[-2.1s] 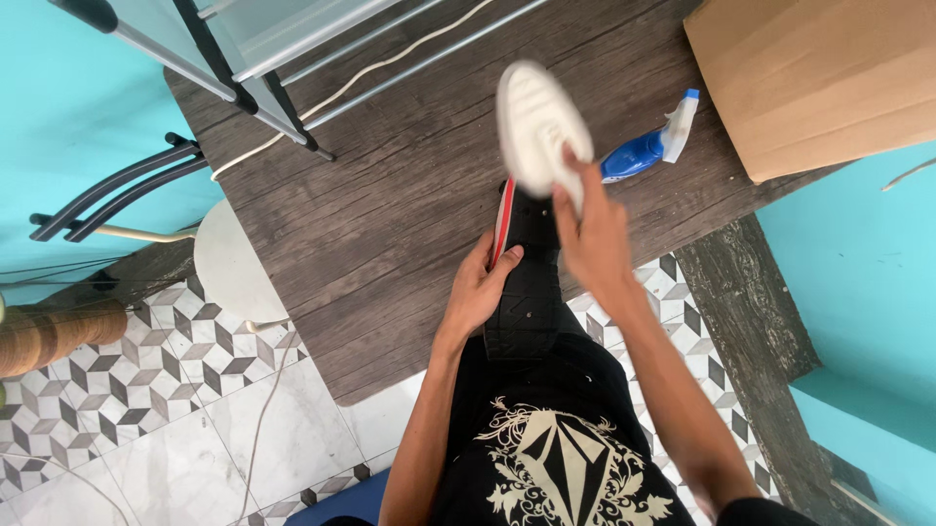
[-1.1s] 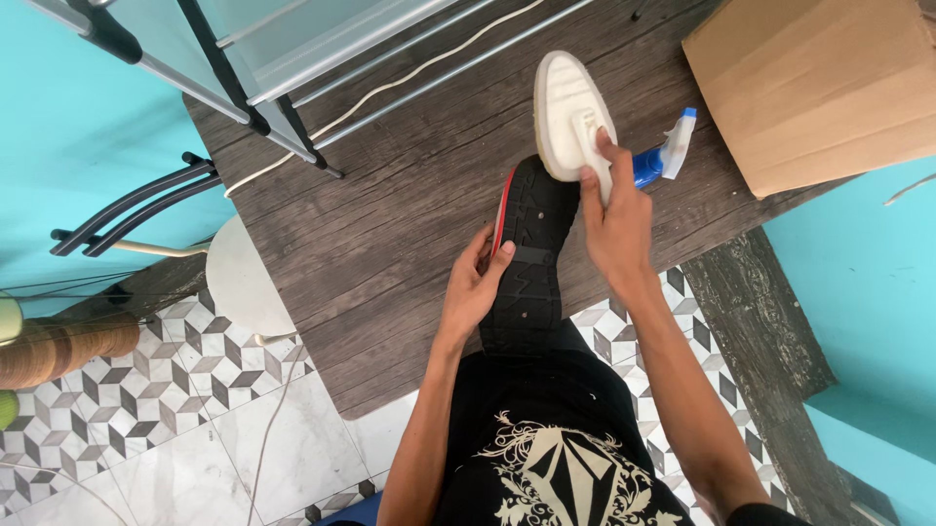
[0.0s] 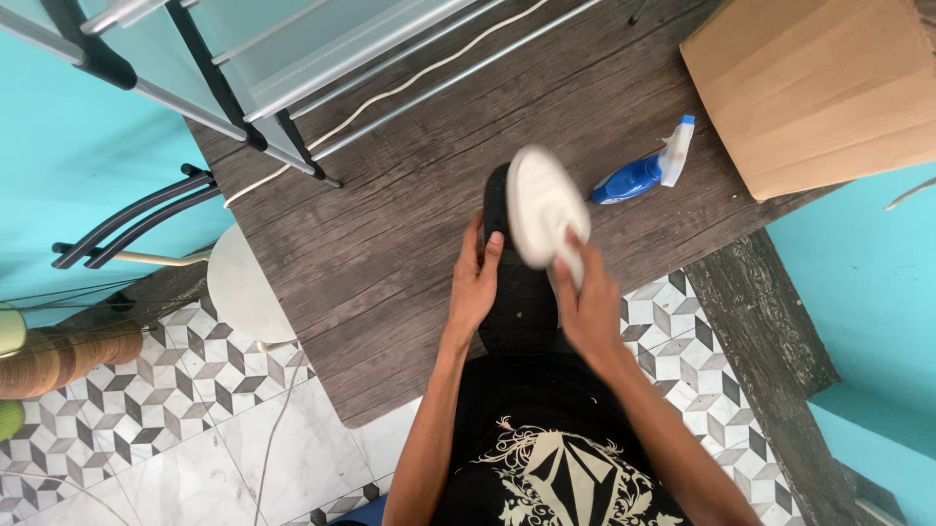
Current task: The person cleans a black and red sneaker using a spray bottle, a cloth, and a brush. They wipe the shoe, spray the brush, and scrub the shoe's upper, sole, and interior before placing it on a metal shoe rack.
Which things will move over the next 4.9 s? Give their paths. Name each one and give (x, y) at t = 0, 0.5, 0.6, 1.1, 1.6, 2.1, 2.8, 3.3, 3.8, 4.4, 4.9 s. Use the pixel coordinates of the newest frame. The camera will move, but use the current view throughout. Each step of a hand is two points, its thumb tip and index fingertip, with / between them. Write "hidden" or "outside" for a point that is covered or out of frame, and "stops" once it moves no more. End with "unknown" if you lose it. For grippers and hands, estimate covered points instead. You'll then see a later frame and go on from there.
black and red sneaker: (515, 263) (502, 248) (503, 254) (501, 250) (538, 292) (536, 283) (531, 243) (535, 215) (550, 203) (546, 193) (572, 217)
white scrub brush: (550, 215) (543, 257) (544, 260) (541, 246) (557, 169) (568, 270) (583, 264) (595, 253) (593, 210) (600, 278) (593, 117)
left hand: (496, 235)/(482, 209) (477, 224)/(468, 205) (477, 225)/(464, 210) (463, 224)/(459, 218) (540, 262)/(504, 227) (516, 236)/(502, 216) (513, 198)/(493, 182) (515, 170)/(491, 164) (528, 156)/(501, 165) (520, 157)/(518, 158) (558, 191)/(515, 168)
right hand: (558, 259)/(569, 227) (555, 300)/(567, 268) (558, 303)/(568, 273) (562, 294)/(573, 261) (577, 218)/(587, 192) (584, 312)/(594, 278) (593, 303)/(605, 265) (608, 307)/(617, 270) (621, 244)/(627, 212) (636, 317)/(633, 288) (611, 167)/(622, 136)

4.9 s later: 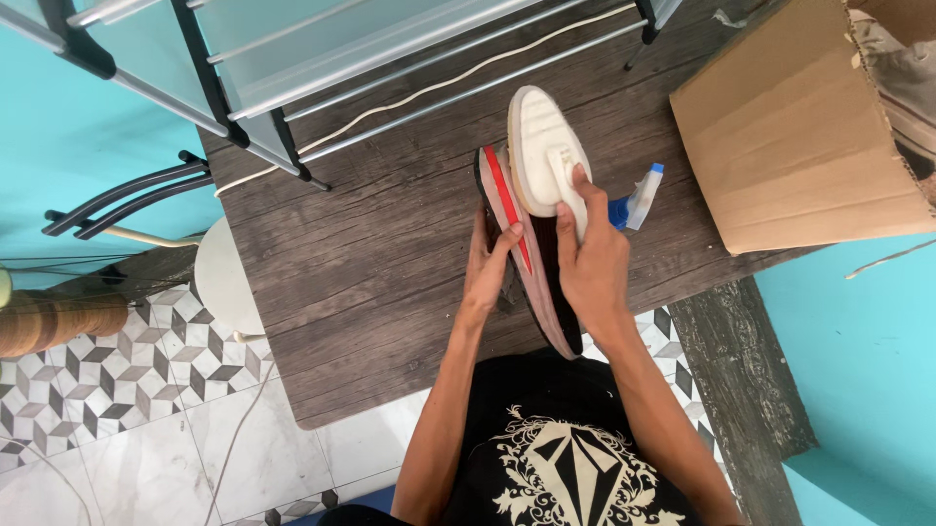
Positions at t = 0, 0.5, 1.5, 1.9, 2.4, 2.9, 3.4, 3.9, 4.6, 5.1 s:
black and red sneaker: (534, 251) (515, 259) (502, 258) (473, 288) (412, 293) (403, 317) (435, 294) (435, 254) (420, 273) (443, 306)
white scrub brush: (550, 161) (548, 258) (566, 205) (531, 249) (458, 326) (455, 285) (459, 255) (441, 362) (420, 341) (439, 288)
left hand: (518, 226)/(488, 198) (492, 220)/(469, 202) (533, 282)/(466, 222) (488, 322)/(461, 249) (421, 329)/(411, 266) (404, 340)/(438, 324) (409, 292)/(442, 282) (411, 269)/(428, 258) (402, 288)/(418, 274) (422, 318)/(435, 298)
right hand: (562, 210)/(577, 182) (555, 309)/(570, 274) (571, 262)/(593, 226) (537, 302)/(553, 266) (462, 377)/(486, 342) (396, 362)/(478, 298) (395, 342)/(482, 300) (443, 422)/(458, 384) (422, 396)/(440, 348) (445, 337)/(465, 298)

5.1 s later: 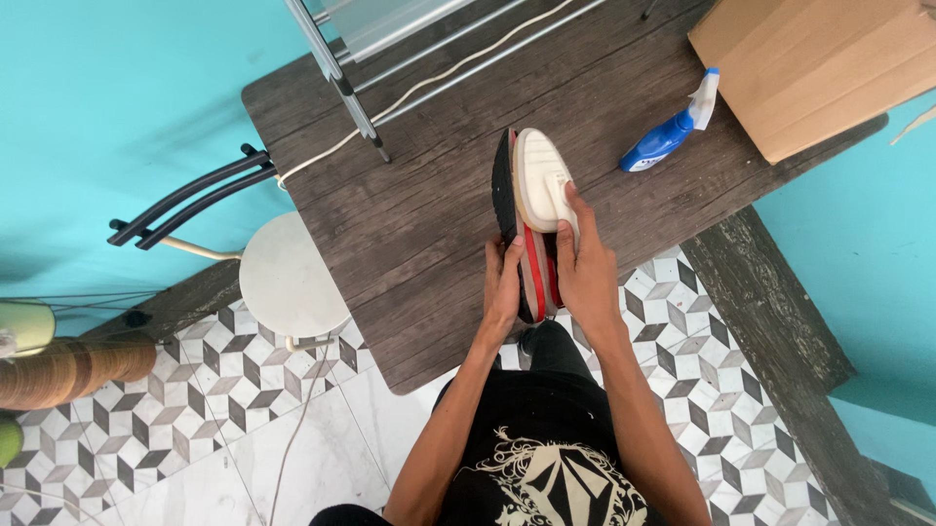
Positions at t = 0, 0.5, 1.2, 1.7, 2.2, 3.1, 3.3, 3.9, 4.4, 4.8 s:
black and red sneaker: (526, 234) (508, 222) (516, 242) (539, 250) (544, 244) (562, 248) (563, 245) (561, 258) (543, 267) (561, 288)
white scrub brush: (547, 187) (545, 285) (555, 292) (582, 190) (583, 251) (599, 214) (606, 187) (608, 223) (586, 279) (594, 205)
left hand: (516, 240)/(510, 236) (493, 239)/(490, 236) (508, 257)/(500, 245) (535, 274)/(511, 251) (538, 258)/(517, 241) (556, 262)/(525, 246) (550, 261)/(527, 250) (568, 273)/(527, 232) (534, 268)/(498, 245) (550, 274)/(519, 255)
right hand: (562, 228)/(570, 193) (564, 328)/(569, 288) (566, 337)/(574, 295) (591, 233)/(607, 194) (602, 296)/(609, 258) (615, 259)/(623, 220) (607, 229)/(618, 187) (610, 262)/(617, 221) (595, 325)/(597, 280) (598, 244)/(611, 201)

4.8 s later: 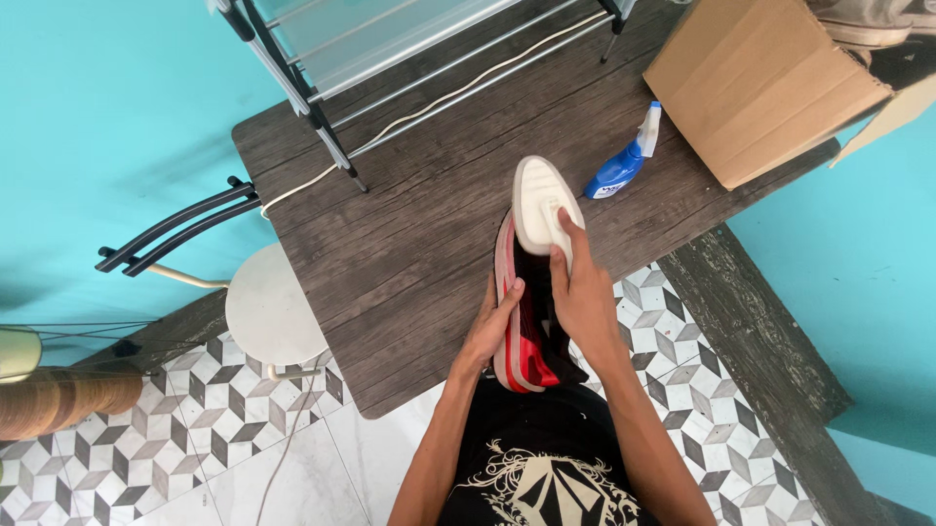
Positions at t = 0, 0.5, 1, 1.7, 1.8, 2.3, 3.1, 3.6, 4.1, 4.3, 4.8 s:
black and red sneaker: (531, 297) (528, 297) (517, 276) (541, 216) (563, 211) (573, 150) (567, 142) (547, 152) (560, 177) (554, 195) (537, 198)
white scrub brush: (548, 212) (544, 209) (530, 237) (560, 163) (578, 115) (604, 190) (612, 169) (595, 165) (604, 125) (600, 122) (577, 194)
left hand: (517, 281)/(494, 269) (513, 280)/(498, 277) (490, 253)/(499, 247) (519, 194)/(512, 183) (542, 185)/(532, 177) (558, 133)/(539, 133) (559, 118)/(540, 120) (539, 121)/(511, 137) (563, 160)/(532, 179) (559, 173)/(519, 185) (530, 181)/(513, 177)
right hand: (553, 246)/(564, 208) (556, 238)/(565, 201) (547, 273)/(551, 235) (574, 201)/(583, 166) (592, 146)/(603, 114) (622, 223)/(622, 194) (629, 201)/(633, 172) (617, 197)/(617, 169) (625, 162)/(626, 129) (616, 155)/(619, 125) (585, 229)/(593, 195)

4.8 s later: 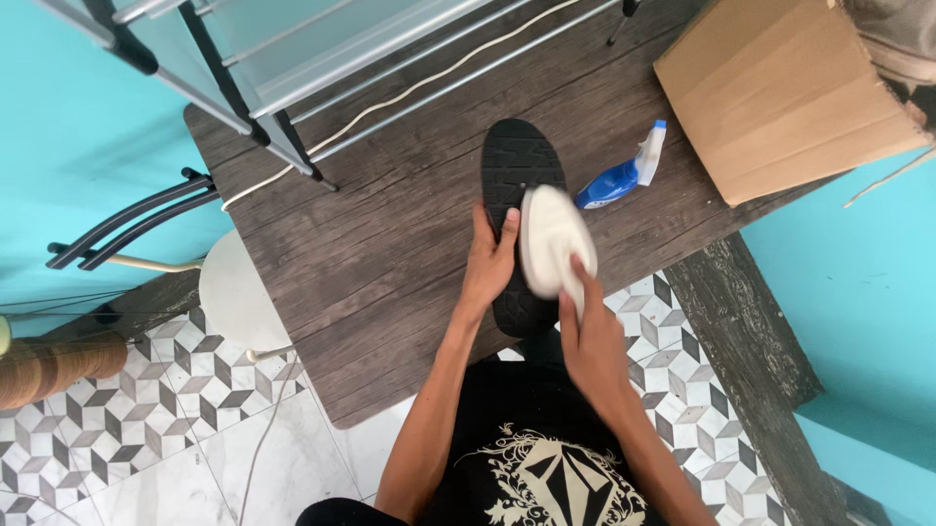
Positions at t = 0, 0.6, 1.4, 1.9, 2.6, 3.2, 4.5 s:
black and red sneaker: (521, 228) (491, 236) (478, 238) (499, 270) (498, 275) (492, 282) (508, 284)
white scrub brush: (559, 250) (518, 319) (517, 316) (520, 159) (527, 156) (543, 204) (531, 251)
left hand: (512, 213)/(497, 196) (469, 215)/(462, 205) (455, 221)/(450, 203) (489, 251)/(484, 226) (496, 267)/(483, 237) (480, 278)/(474, 241) (511, 272)/(492, 227)
right hand: (563, 293)/(578, 252) (530, 366)/(537, 325) (529, 364)/(540, 325) (529, 201)/(545, 157) (540, 184)/(555, 147) (557, 245)/(570, 211) (550, 297)/(565, 259)

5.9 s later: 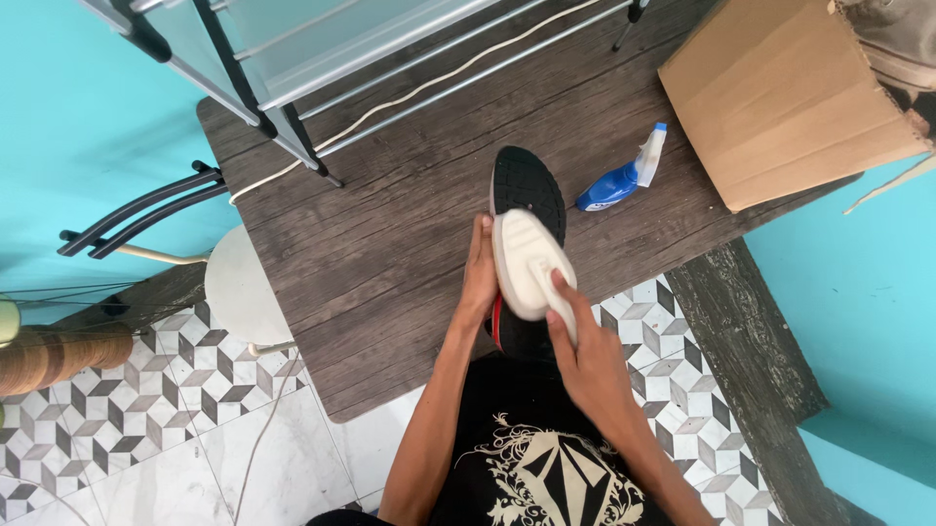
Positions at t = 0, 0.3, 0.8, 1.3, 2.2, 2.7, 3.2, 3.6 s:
black and red sneaker: (526, 251) (552, 266) (530, 222) (480, 179) (511, 188) (526, 203) (535, 206) (515, 206)
white scrub brush: (535, 270) (555, 150) (547, 287) (536, 241) (571, 272) (568, 180) (574, 148) (562, 245)
left hand: (482, 225)/(486, 213) (522, 218)/(536, 226) (495, 194)/(497, 193) (452, 156)/(428, 160) (472, 168)/(462, 158) (493, 175)/(478, 169) (501, 187)/(489, 176) (477, 185)/(467, 183)
right hand: (550, 309)/(556, 269) (572, 193)/(583, 156) (571, 331)/(573, 293) (557, 286)/(561, 246) (589, 313)/(591, 273) (576, 227)/(586, 182) (579, 197)/(590, 155) (568, 296)/(577, 256)

